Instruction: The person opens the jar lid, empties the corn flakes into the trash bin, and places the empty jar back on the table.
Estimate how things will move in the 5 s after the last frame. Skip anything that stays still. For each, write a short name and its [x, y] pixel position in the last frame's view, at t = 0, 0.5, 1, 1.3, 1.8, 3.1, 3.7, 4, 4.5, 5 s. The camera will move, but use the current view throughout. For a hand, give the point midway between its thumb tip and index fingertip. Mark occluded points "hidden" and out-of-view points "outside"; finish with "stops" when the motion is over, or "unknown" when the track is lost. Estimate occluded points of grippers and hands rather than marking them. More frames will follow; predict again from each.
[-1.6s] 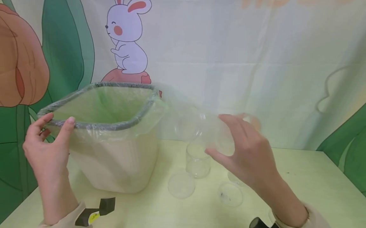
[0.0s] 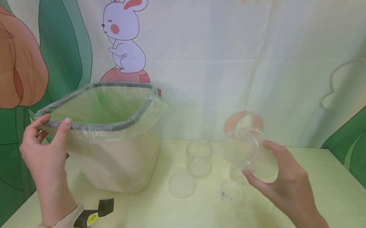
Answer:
clear plastic jar: [253, 156] [269, 154] [284, 150] [292, 149] [296, 148] [291, 156] [288, 162] [287, 164] [285, 167] [284, 167]
right hand: [250, 153] [263, 154] [277, 155] [280, 152] [282, 150] [282, 156] [280, 160] [278, 161] stops

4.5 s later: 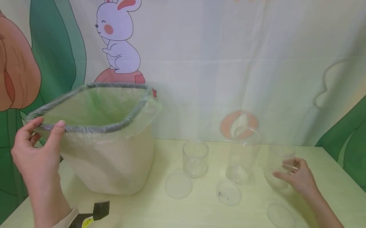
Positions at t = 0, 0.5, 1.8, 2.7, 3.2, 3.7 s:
left hand: [63, 120] [63, 120] [58, 120] [39, 121] [62, 118] unknown
right hand: [272, 161] [272, 161] [274, 165] [298, 148] [296, 146] [280, 148]

